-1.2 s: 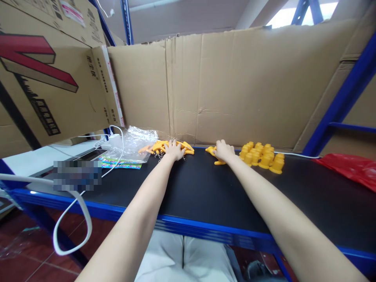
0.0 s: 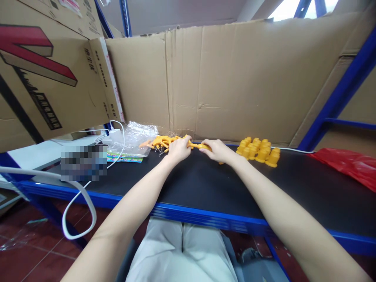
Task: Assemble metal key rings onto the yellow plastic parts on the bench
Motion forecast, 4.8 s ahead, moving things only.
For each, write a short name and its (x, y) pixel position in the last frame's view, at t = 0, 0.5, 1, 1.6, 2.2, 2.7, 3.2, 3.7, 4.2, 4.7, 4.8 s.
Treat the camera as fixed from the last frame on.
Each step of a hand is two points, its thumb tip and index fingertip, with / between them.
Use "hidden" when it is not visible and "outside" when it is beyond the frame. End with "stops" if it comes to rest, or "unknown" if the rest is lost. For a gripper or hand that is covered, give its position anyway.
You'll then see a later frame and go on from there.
yellow plastic corkscrew sleeve: (205, 146) (203, 149) (204, 147) (207, 144) (232, 132) hidden hidden hidden (254, 156) stops
yellow T-handle corkscrew: (193, 145) (194, 148) (193, 146) (195, 145) (186, 139) (178, 139) (177, 134) (178, 132) (180, 137) hidden hidden
left hand: (188, 147)/(191, 140) (188, 150)/(191, 144) (189, 150)/(191, 142) (193, 149)/(191, 142) (189, 143)/(184, 144) (182, 145)/(183, 143) (179, 144)/(183, 139) (187, 140)/(185, 132) (184, 145)/(185, 137) (184, 140)/(177, 132) (183, 140)/(175, 132)
right hand: (201, 149)/(201, 147) (201, 151)/(201, 150) (202, 150)/(202, 147) (204, 146)/(203, 143) (229, 137)/(231, 133) unknown

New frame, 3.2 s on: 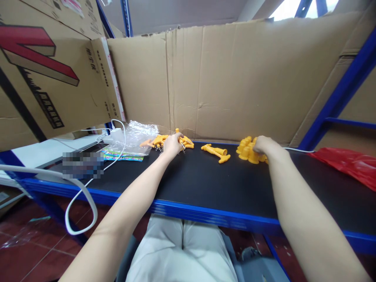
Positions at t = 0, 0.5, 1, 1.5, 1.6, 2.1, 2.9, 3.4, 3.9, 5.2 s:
yellow plastic corkscrew sleeve: (208, 148) (208, 148) (208, 149) (207, 148) (206, 146) (209, 129) (207, 135) (206, 139) (208, 142) (240, 133)
yellow T-handle corkscrew: (223, 157) (223, 157) (220, 158) (219, 158) (218, 156) (215, 141) (193, 139) (193, 140) (193, 142) (186, 138)
left hand: (179, 143)/(183, 138) (187, 139)/(185, 131) (184, 144)/(185, 136) (185, 140)/(177, 131) (183, 139)/(175, 131) (200, 141)/(201, 138) (192, 143)/(191, 136) (190, 144)/(190, 137) (191, 145)/(191, 139) (185, 142)/(182, 140)

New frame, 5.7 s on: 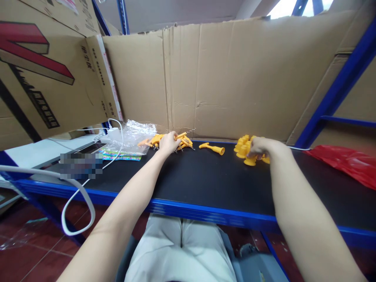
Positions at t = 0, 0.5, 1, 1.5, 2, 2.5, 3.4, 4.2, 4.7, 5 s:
yellow plastic corkscrew sleeve: (251, 157) (262, 155) (263, 156) (263, 156) (263, 156) (263, 156) (263, 156) (263, 156) (263, 156) hidden
yellow T-handle corkscrew: (180, 136) (173, 131) (179, 133) hidden hidden hidden hidden hidden hidden hidden
yellow plastic corkscrew sleeve: (219, 150) (219, 150) (219, 150) (222, 144) (222, 139) (212, 137) (209, 143) (212, 142) (214, 137) (237, 130)
yellow T-handle corkscrew: (205, 146) (205, 146) (205, 145) (209, 143) (207, 138) (196, 137) (196, 141) (198, 142) (201, 145) (189, 142)
left hand: (178, 140)/(177, 137) (172, 135)/(176, 131) (182, 137)/(182, 136) (183, 139)/(186, 127) (184, 138)/(181, 134) (196, 140)/(197, 134) (196, 143)/(196, 140) (198, 144)/(197, 141) (200, 148)/(198, 148) (190, 146)/(187, 145)
right hand: (248, 157)/(251, 155) (257, 153)/(255, 149) (215, 148)/(221, 148) (224, 147)/(224, 145) (223, 142)/(223, 140) (212, 141)/(211, 136) (207, 145)/(207, 143) (212, 144)/(210, 141) (220, 137)/(215, 138) (234, 132)/(237, 130)

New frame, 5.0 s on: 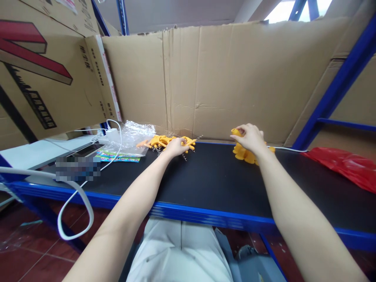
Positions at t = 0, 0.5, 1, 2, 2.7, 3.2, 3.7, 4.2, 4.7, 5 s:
yellow plastic corkscrew sleeve: (236, 132) (232, 151) (230, 151) (229, 152) (229, 150) (227, 150) (220, 151) (219, 149) (213, 149) (211, 148)
yellow T-handle corkscrew: (188, 143) (184, 138) (179, 134) (190, 147) (194, 155) (198, 156) (199, 157) (196, 154) (194, 151) (196, 150)
left hand: (189, 147)/(187, 146) (183, 142)/(181, 140) (177, 139)/(182, 138) (180, 144)/(182, 139) (188, 154)/(190, 152) (200, 156)/(197, 154) (201, 161)/(196, 159) (193, 156)/(192, 155) (191, 153)/(191, 151) (193, 152)/(194, 150)
right hand: (233, 134)/(236, 132) (232, 148)/(230, 146) (229, 146)/(228, 143) (228, 148)/(226, 143) (226, 151)/(226, 146) (225, 152)/(224, 146) (221, 151)/(218, 143) (219, 154)/(218, 149) (216, 153)/(212, 149) (211, 153)/(207, 148)

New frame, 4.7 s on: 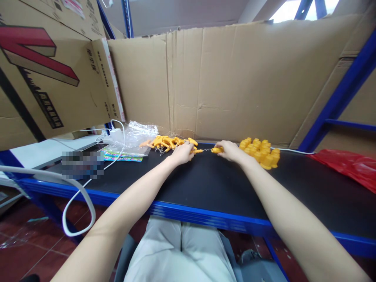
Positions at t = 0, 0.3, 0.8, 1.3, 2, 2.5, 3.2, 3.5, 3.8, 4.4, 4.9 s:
yellow plastic corkscrew sleeve: (216, 150) (214, 149) (210, 148) (206, 149) stops
left hand: (193, 154)/(193, 152) (195, 153)/(196, 151) (194, 149)/(196, 144) (191, 150)/(190, 146) stops
right hand: (219, 154)/(215, 150) (214, 154)/(210, 148) (209, 152)/(204, 146) (210, 151)/(208, 148) (210, 154)/(211, 150) (209, 146)/(208, 155) (209, 147)/(209, 153) (208, 151)/(209, 149) (209, 147)/(210, 153) (209, 149)/(208, 150) (209, 146)/(208, 152)

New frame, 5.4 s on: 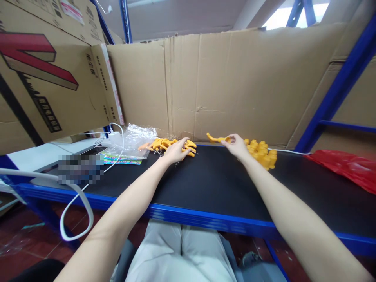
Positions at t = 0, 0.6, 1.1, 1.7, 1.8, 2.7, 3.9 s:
yellow plastic corkscrew sleeve: (226, 140) (234, 147) stops
yellow T-handle corkscrew: (213, 139) (227, 145) stops
yellow plastic corkscrew sleeve: hidden hidden (241, 156) (216, 156) (216, 155) (207, 154) (202, 151)
yellow T-handle corkscrew: hidden hidden (184, 156) (188, 157) (191, 156) (193, 150) (189, 151)
left hand: (190, 150)/(190, 140) (185, 152)/(189, 151) (184, 157)/(191, 156) (186, 155)/(191, 155) (187, 155)/(190, 154) (189, 151)/(192, 149) (190, 154)/(190, 149)
right hand: (222, 141)/(223, 139) (231, 151)/(227, 150) (237, 150)/(242, 150) (214, 161)/(217, 157) (214, 160)/(217, 155) (205, 158)/(202, 153) (205, 150)/(206, 159)

